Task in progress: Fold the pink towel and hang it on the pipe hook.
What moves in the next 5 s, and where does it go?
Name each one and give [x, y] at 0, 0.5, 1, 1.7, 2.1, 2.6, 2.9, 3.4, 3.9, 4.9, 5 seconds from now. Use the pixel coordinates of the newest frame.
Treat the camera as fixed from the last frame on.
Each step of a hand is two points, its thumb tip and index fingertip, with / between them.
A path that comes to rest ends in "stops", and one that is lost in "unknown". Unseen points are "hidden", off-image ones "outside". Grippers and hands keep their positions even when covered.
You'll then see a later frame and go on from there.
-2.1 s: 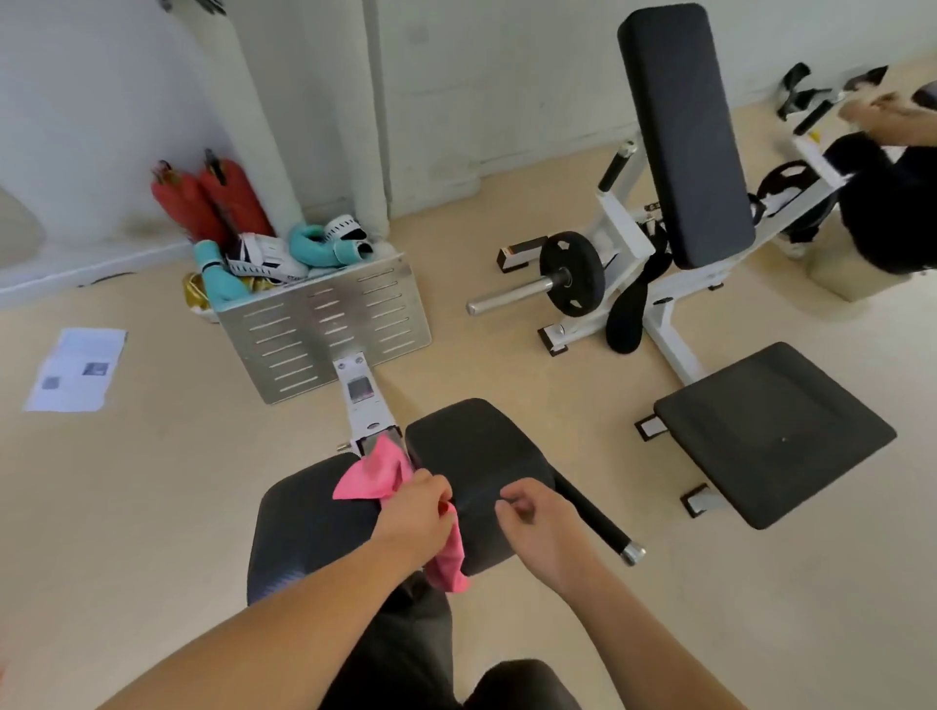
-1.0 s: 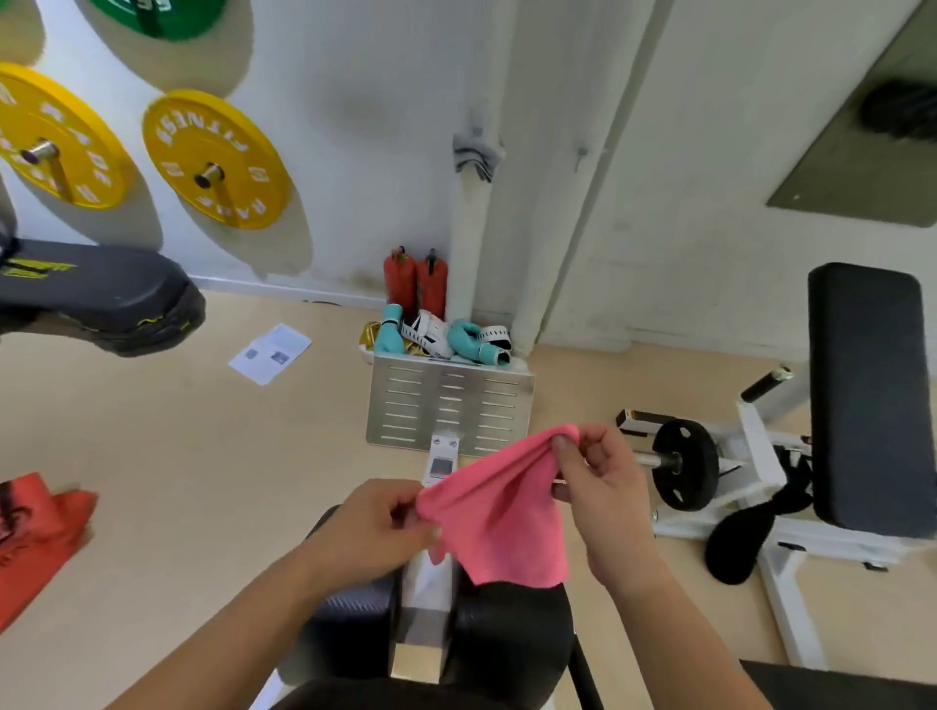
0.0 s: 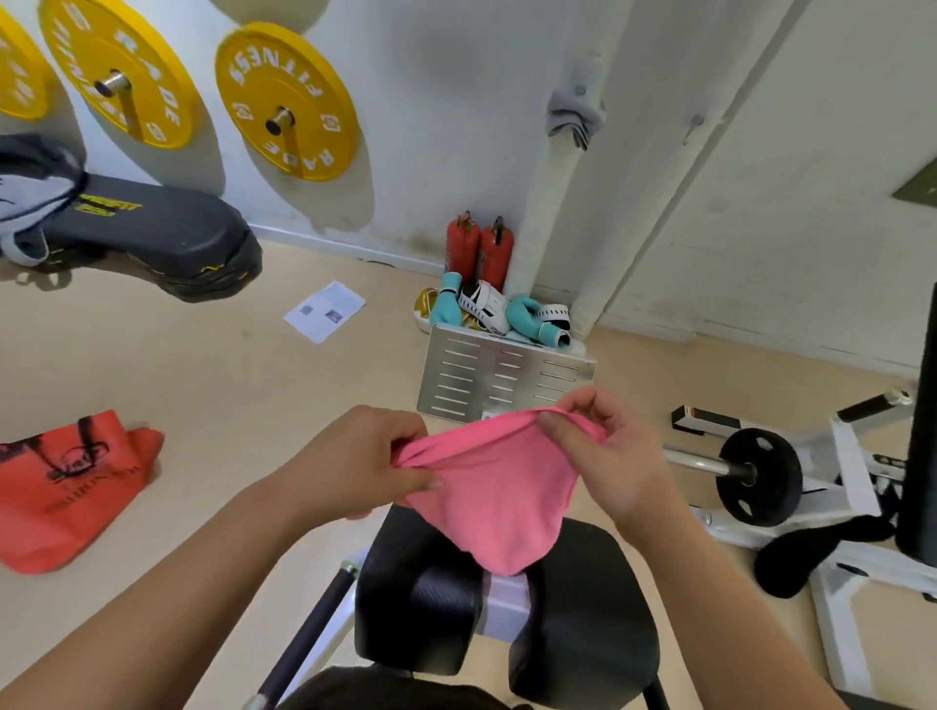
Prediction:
pink towel: [498, 486] [444, 443] [426, 689] outside [428, 600] [423, 549] [422, 557] [418, 548] [432, 506] [573, 566] [580, 565]
left hand: [435, 481]/[403, 471] [365, 440]/[352, 431] [302, 695]/[312, 700] outside [332, 531]/[341, 542] [370, 466]/[369, 471] [401, 487]/[410, 470] [403, 490]/[411, 483] [433, 468]/[437, 445] [527, 546]/[532, 534] [530, 544]/[519, 545]
right hand: [541, 417]/[549, 418] [567, 436]/[566, 428] outside outside [527, 569]/[521, 575] [509, 495]/[505, 499] [481, 497]/[480, 496] [433, 505]/[428, 490] [449, 483]/[460, 459] [593, 555]/[586, 524] [594, 554]/[587, 523]

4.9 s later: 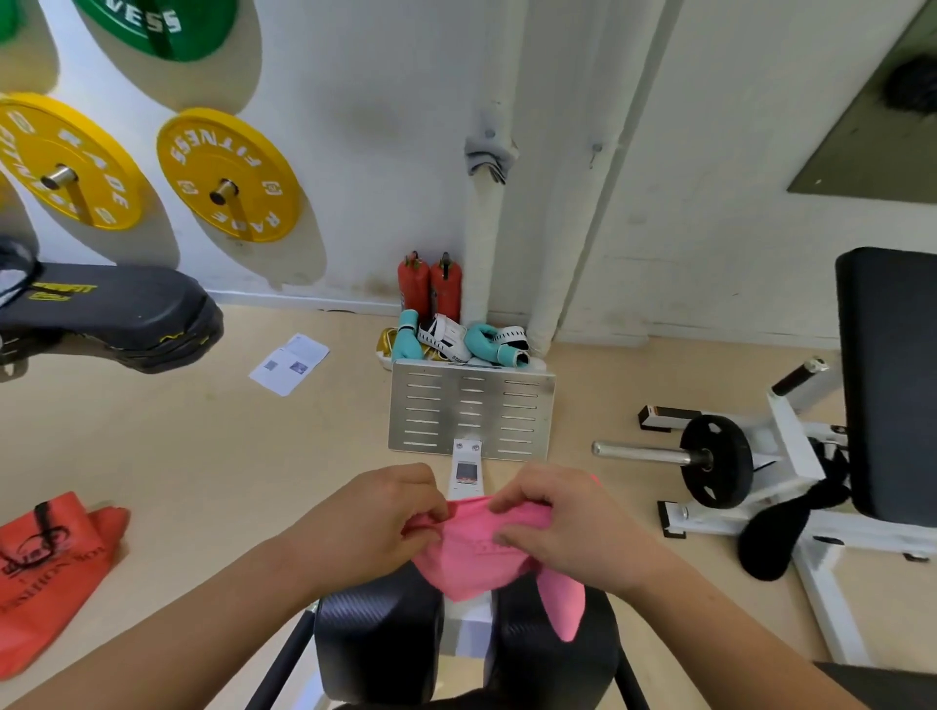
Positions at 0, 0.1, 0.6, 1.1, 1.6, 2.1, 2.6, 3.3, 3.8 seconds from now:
pink towel: [480, 549] [487, 547] [471, 545] [446, 525] [469, 525] [403, 521] [370, 509] [414, 510] [418, 478]
left hand: [439, 537]/[443, 526] [442, 535]/[431, 538] [437, 498]/[449, 497] [410, 461]/[410, 463] [369, 482]/[346, 483] [319, 474]/[293, 478] [288, 454]/[252, 461] [286, 458]/[257, 460] [301, 422]/[303, 414]
right hand: [496, 535]/[488, 508] [496, 534]/[490, 506] [507, 537]/[518, 537] [501, 567]/[522, 576] [572, 524]/[590, 537] [514, 561]/[528, 561] [498, 532]/[529, 544] [524, 518]/[525, 527] [521, 464]/[536, 477]

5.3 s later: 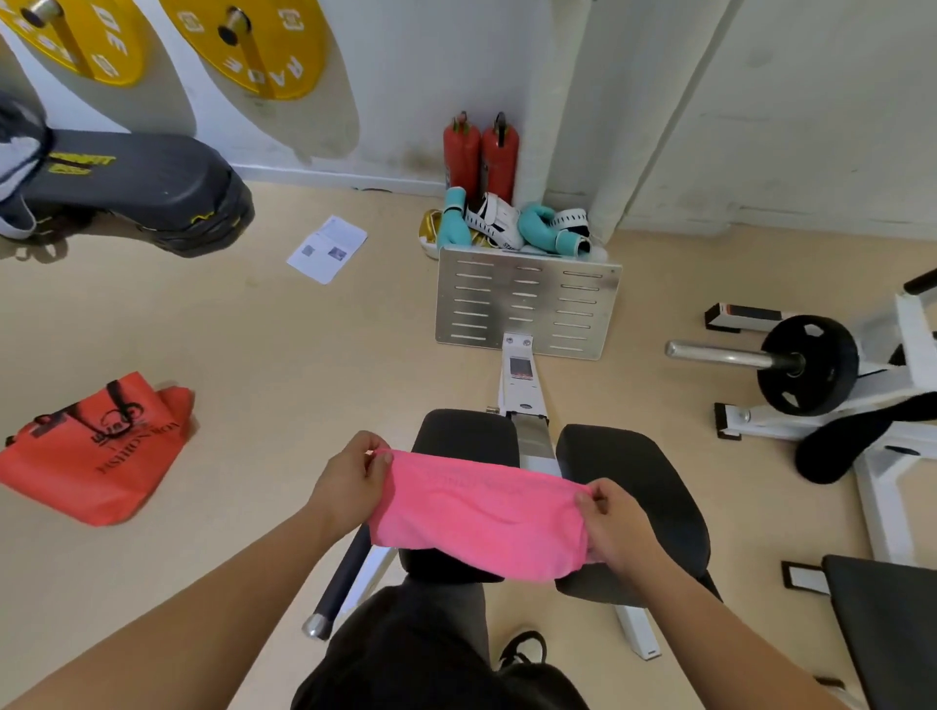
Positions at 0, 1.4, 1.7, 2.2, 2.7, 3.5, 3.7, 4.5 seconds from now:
pink towel: [480, 512] [531, 535] [538, 569] [412, 497] [428, 473] [442, 498] [441, 497] [444, 507]
left hand: [384, 449]/[387, 457] [443, 474]/[428, 481] [451, 492]/[431, 512] [363, 474]/[340, 463] [388, 403]/[395, 405] [470, 535]/[482, 518] [459, 535]/[470, 520] [426, 484]/[426, 466]
right hand: [581, 497]/[576, 500] [633, 527]/[628, 515] [650, 566]/[626, 540] [509, 490]/[505, 492] [498, 539]/[503, 514] [496, 516]/[491, 520] [485, 519]/[493, 518] [484, 485]/[471, 465]

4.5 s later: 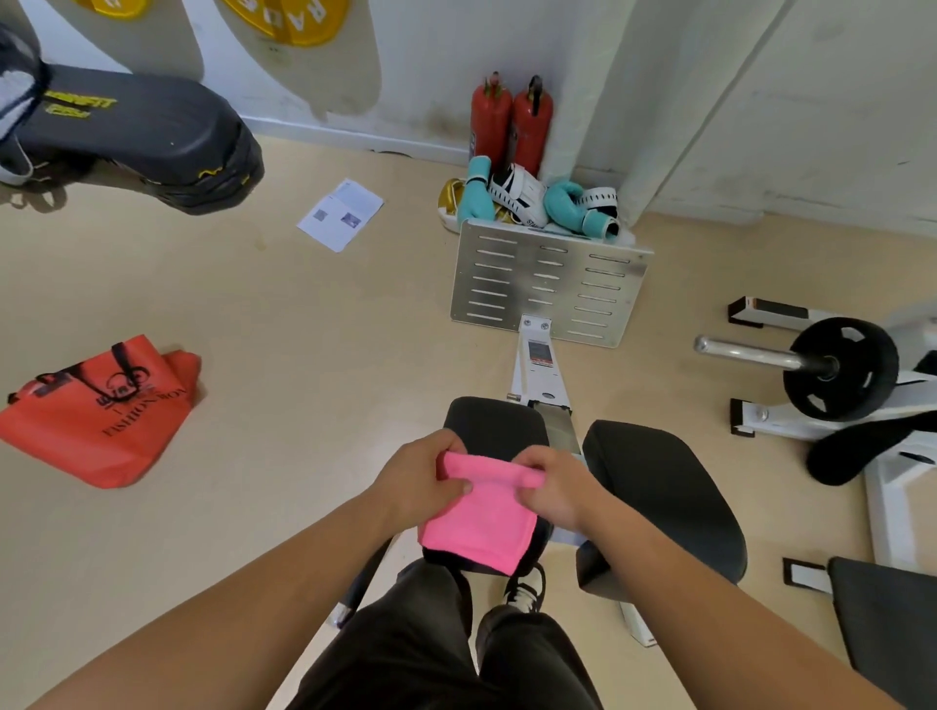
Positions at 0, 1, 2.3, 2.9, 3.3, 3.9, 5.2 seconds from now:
pink towel: [480, 509] [479, 496] [174, 654] [23, 355] [226, 125] outside outside
left hand: [462, 485]/[463, 465] [458, 498]/[441, 456] [111, 663]/[101, 667] outside [179, 122]/[201, 109] outside outside
right hand: [522, 488]/[507, 465] [506, 497]/[511, 490] [237, 641]/[226, 596] [74, 359]/[72, 328] [268, 137]/[268, 129] outside outside

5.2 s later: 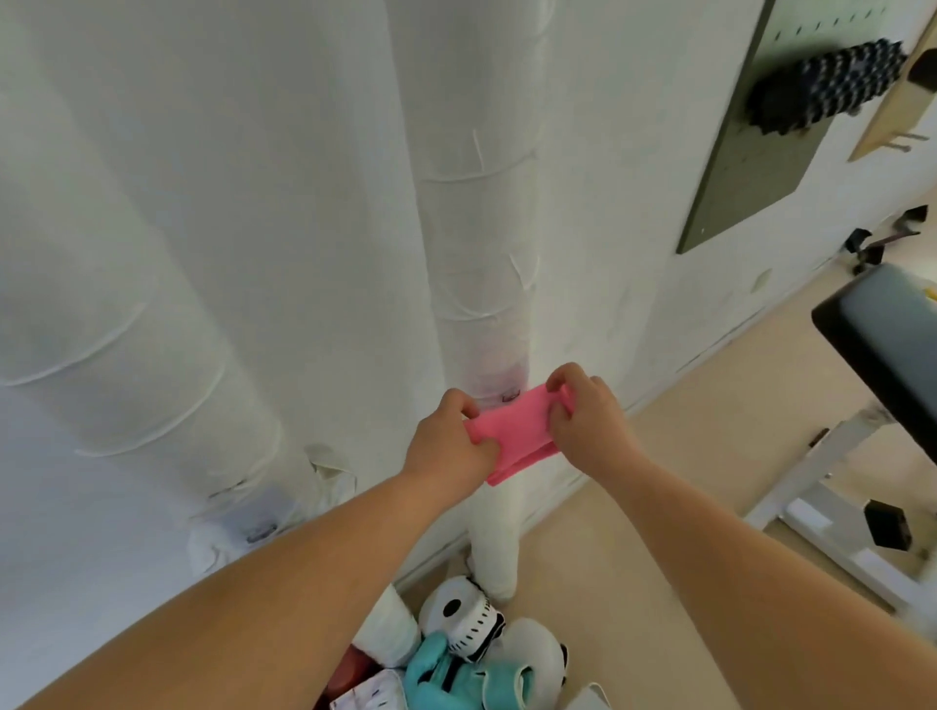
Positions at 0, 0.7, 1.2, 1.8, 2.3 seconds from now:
pink towel: [520, 430] [512, 430] [509, 432] [499, 440] [496, 443]
left hand: [484, 443]/[479, 420] [491, 441]/[504, 442] [486, 447]/[515, 436] [472, 467]/[479, 442] [457, 469]/[456, 440]
right hand: [567, 404]/[549, 389] [508, 432]/[524, 415] [505, 433]/[513, 436] [499, 424]/[510, 411] [504, 416]/[515, 412]

